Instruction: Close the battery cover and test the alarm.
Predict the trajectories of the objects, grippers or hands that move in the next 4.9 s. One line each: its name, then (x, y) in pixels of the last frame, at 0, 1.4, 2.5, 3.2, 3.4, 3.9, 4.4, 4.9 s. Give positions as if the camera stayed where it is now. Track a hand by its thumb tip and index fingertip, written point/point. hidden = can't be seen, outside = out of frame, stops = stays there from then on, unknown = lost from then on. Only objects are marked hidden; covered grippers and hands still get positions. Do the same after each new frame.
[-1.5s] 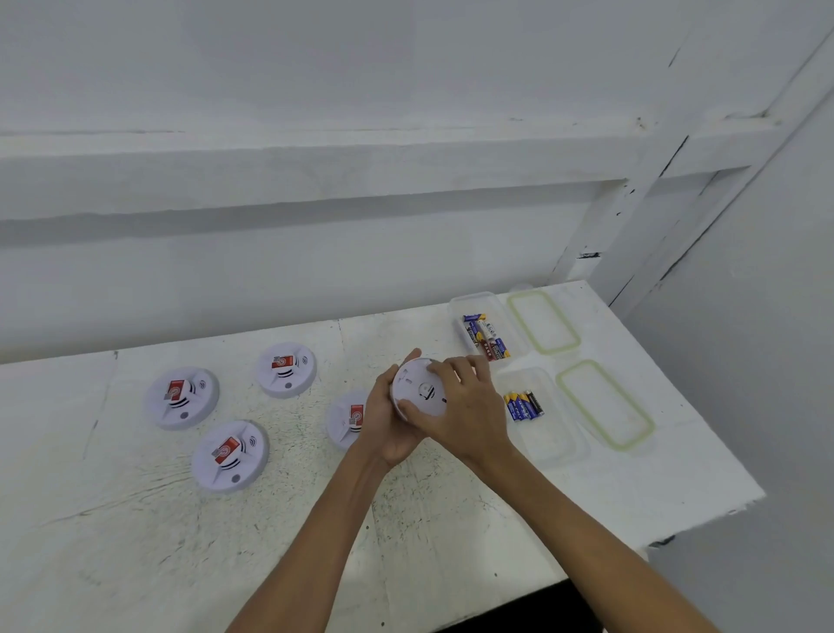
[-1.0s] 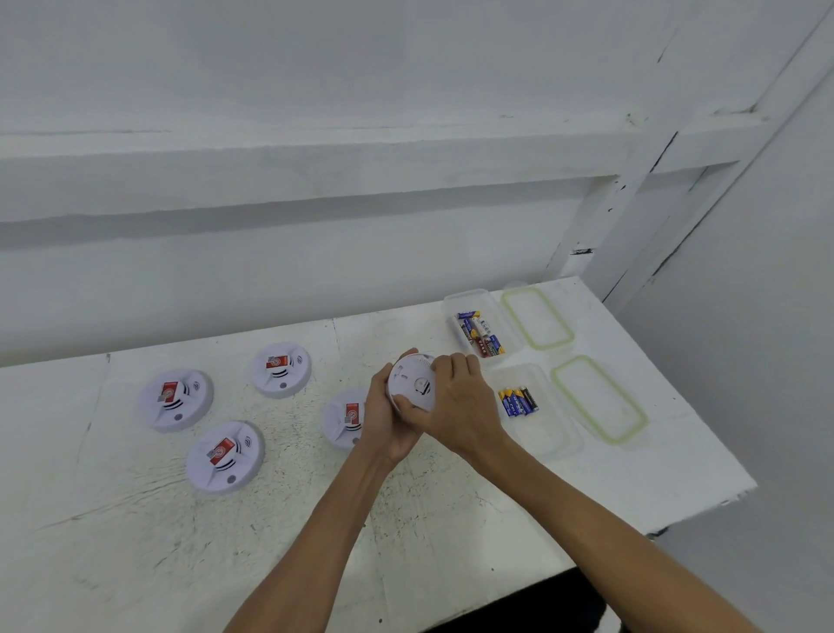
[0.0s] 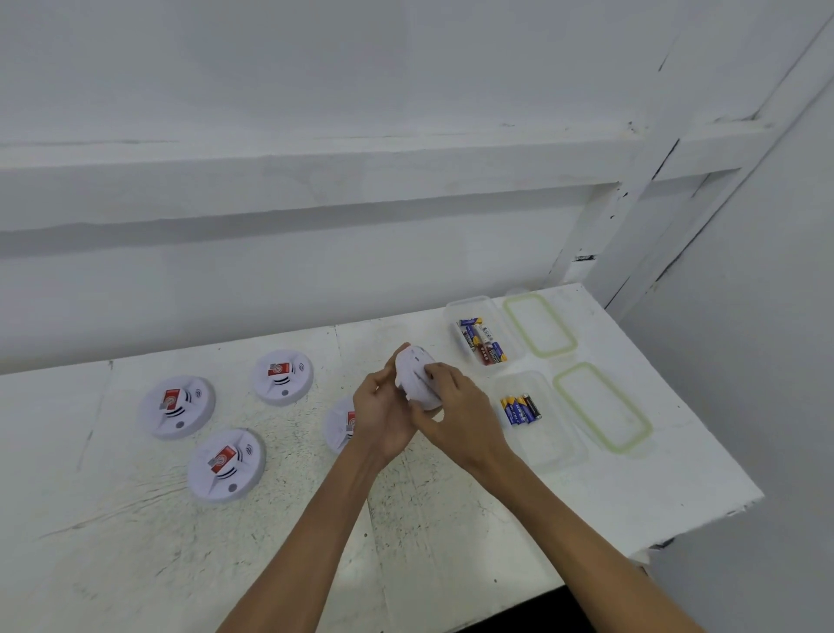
white round smoke alarm: (418, 377) (429, 365) (419, 368) stops
left hand: (391, 373)/(414, 360) (415, 375)/(407, 354) (426, 385)/(398, 350) (420, 382)/(397, 347) (397, 367)/(395, 345) stops
right hand: (413, 400)/(426, 370) (459, 352)/(436, 356) (442, 362)/(425, 366) stops

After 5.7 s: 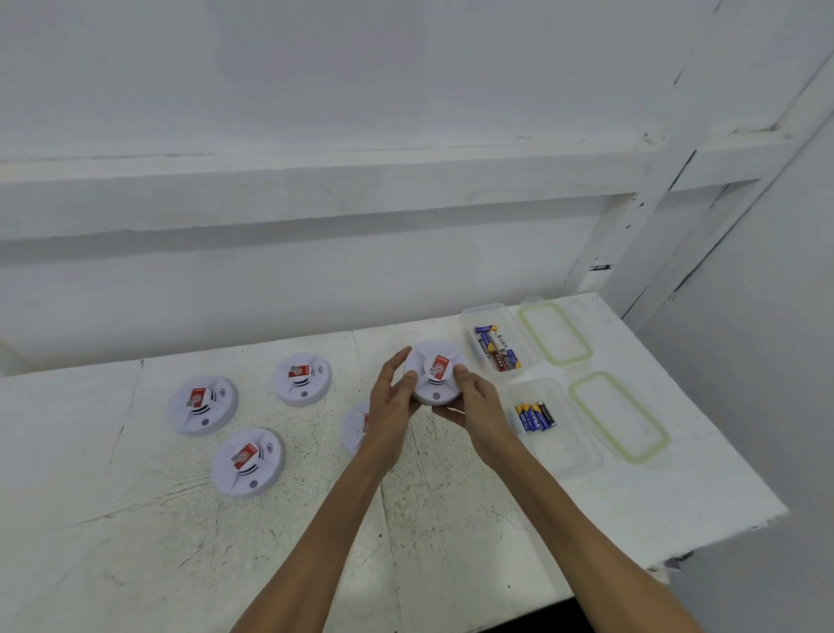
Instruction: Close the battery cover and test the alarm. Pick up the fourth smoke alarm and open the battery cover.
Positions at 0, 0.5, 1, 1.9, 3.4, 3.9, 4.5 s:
white round smoke alarm: (435, 372) (434, 371) (413, 360) (418, 365) (377, 362) stops
white round smoke alarm: (248, 461) (248, 461) (248, 461) (248, 461) (248, 461) (237, 465) (285, 437)
left hand: (413, 373)/(410, 352) (411, 372)/(407, 350) (392, 364)/(387, 344) (415, 390)/(404, 349) (301, 396)/(309, 384) (251, 485)/(221, 433) (304, 468)/(258, 403)
right hand: (458, 369)/(439, 373) (455, 368)/(439, 371) (437, 355)/(420, 363) (440, 363)/(444, 364) (355, 373)/(340, 364) (269, 471)/(269, 416) (299, 465)/(314, 395)

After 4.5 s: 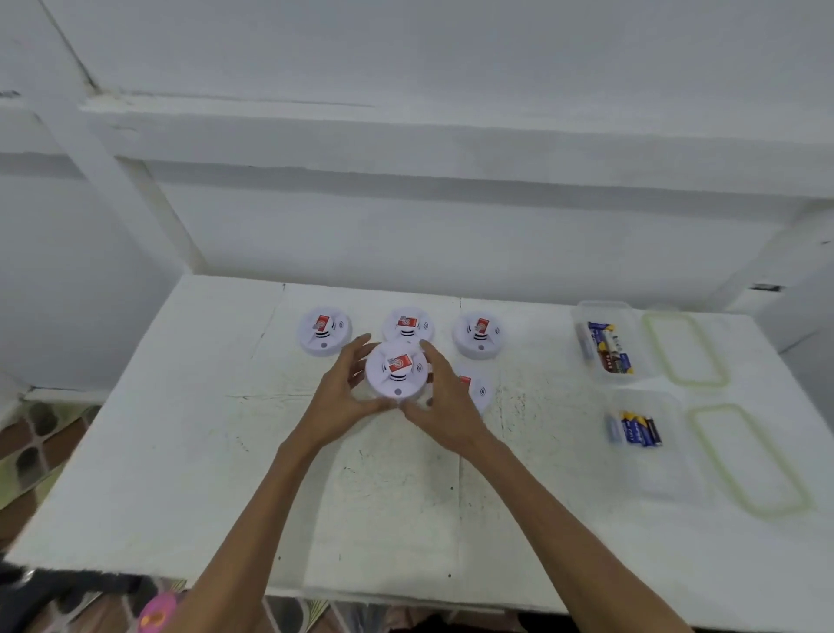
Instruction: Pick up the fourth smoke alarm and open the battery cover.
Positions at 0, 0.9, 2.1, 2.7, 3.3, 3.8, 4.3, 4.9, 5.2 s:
white round smoke alarm: (396, 369) (567, 404) (553, 400) (560, 398) (562, 400) (555, 391) (553, 390) stops
left hand: (402, 404)/(373, 338) (556, 433)/(546, 382) (535, 420)/(533, 389) (529, 391)/(535, 371) (530, 385)/(537, 372) (523, 374)/(553, 386) (537, 369)/(540, 378) (525, 375)/(546, 386) (520, 374)/(548, 384)
right hand: (398, 401)/(422, 344) (563, 440)/(586, 398) (559, 420)/(576, 409) (540, 410)/(580, 392) (543, 410)/(577, 396) (537, 406)/(573, 385) (533, 405)/(571, 384) stops

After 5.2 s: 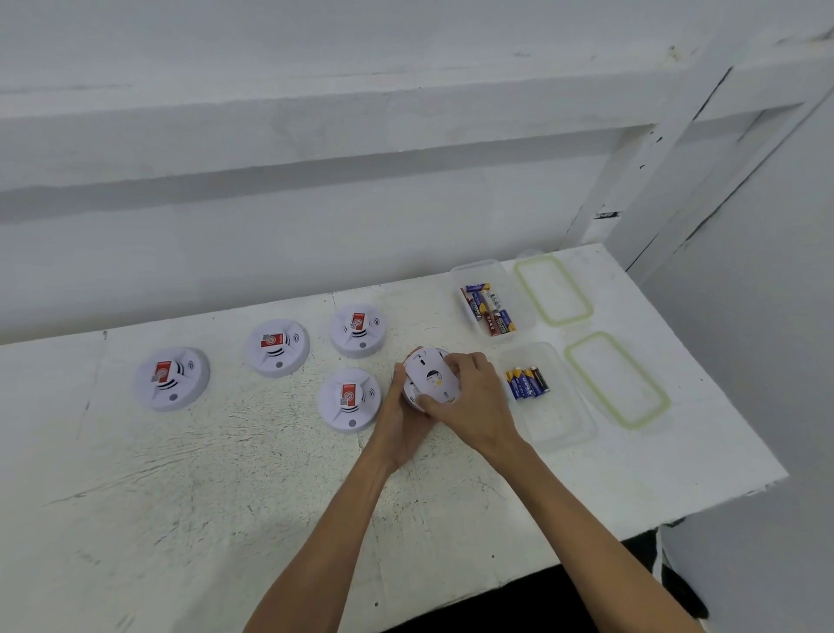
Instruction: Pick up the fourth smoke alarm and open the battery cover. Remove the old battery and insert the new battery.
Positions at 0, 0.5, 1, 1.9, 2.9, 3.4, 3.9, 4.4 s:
white round smoke alarm: (429, 380) (425, 381) (425, 383) (382, 367) (405, 375) (430, 386) (430, 384) (423, 383)
white battery cover plate: (433, 376) (424, 376) (425, 387) (450, 373) (458, 394) stops
black AA battery: hidden hidden hidden (371, 346) (415, 359) (449, 386) (449, 382) (466, 372)
black AA battery: hidden hidden hidden (375, 355) (408, 366) (439, 385) (441, 380) (434, 381)
left hand: (403, 366)/(436, 364) (398, 363)/(434, 361) (396, 368)/(438, 365) (362, 356)/(378, 351) (390, 372)/(396, 367) (424, 377)/(418, 365) (438, 384)/(416, 355) (427, 381)/(409, 356)
right hand: (420, 398)/(449, 358) (416, 395)/(444, 358) (417, 399)/(445, 364) (441, 373)/(448, 366) (450, 374)/(443, 374) (457, 381)/(460, 364) (459, 380)/(453, 374) (439, 362)/(448, 358)

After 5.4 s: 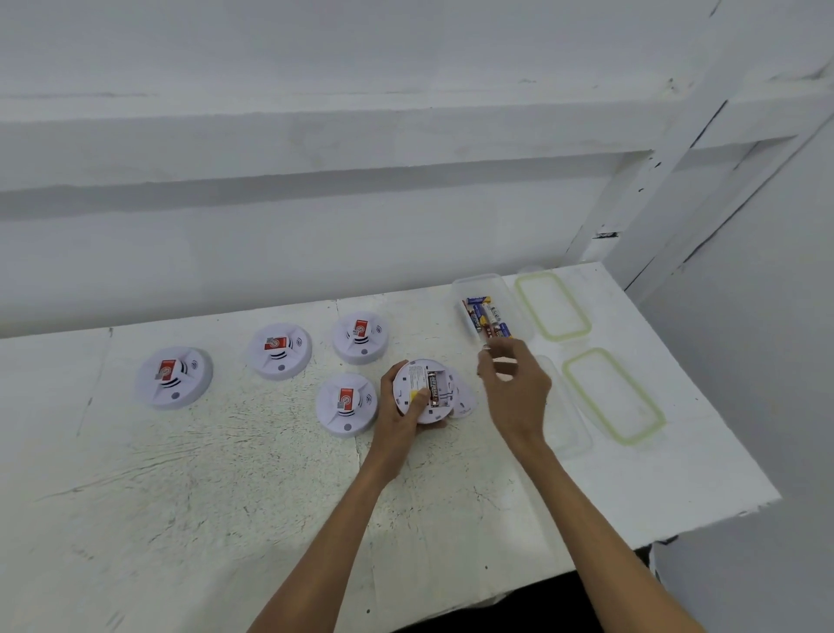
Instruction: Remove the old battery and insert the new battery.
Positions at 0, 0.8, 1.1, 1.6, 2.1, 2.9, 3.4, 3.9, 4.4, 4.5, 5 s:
black AA battery: (503, 360) (511, 394) hidden hidden hidden (511, 395) stops
black AA battery: (433, 388) (435, 388) (433, 388) (431, 387) hidden hidden hidden (526, 376) (513, 394) (512, 397) (506, 396)
right hand: (487, 354)/(489, 344) (514, 386)/(508, 384) (473, 372)/(471, 364) (441, 399)/(440, 388) (431, 407)/(433, 383) (427, 417)/(427, 389) (451, 412)/(424, 388) (517, 369)/(514, 363) (510, 388)/(512, 386) (512, 386)/(510, 385) (507, 326)/(502, 327)

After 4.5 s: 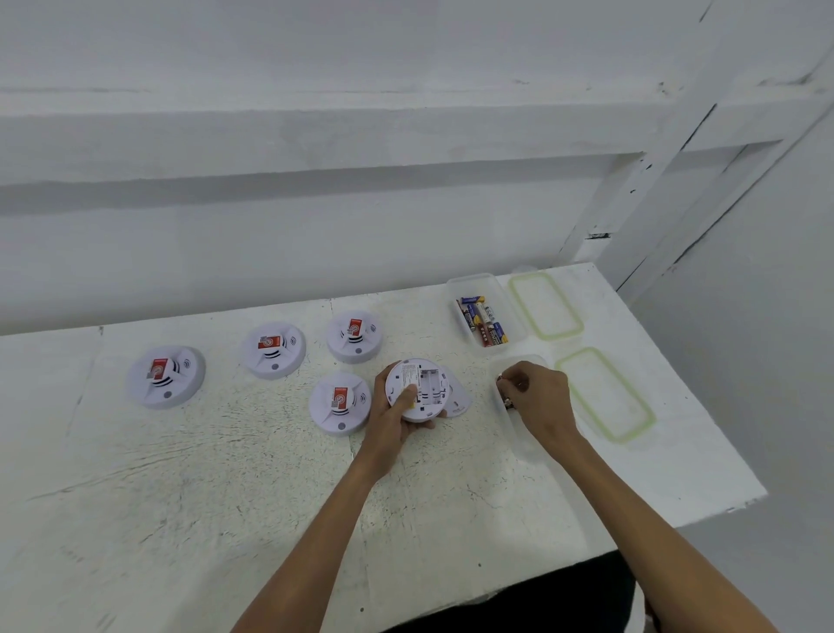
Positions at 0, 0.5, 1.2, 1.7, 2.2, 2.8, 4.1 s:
red AA battery: hidden (485, 335) (475, 330) (467, 326) (432, 368) hidden (435, 383)
right hand: (506, 384)/(504, 384) (501, 325)/(496, 326) (486, 332)/(484, 326) (459, 335)/(460, 314) (430, 374)/(432, 357) (425, 395)/(434, 376) (488, 333)/(493, 323)

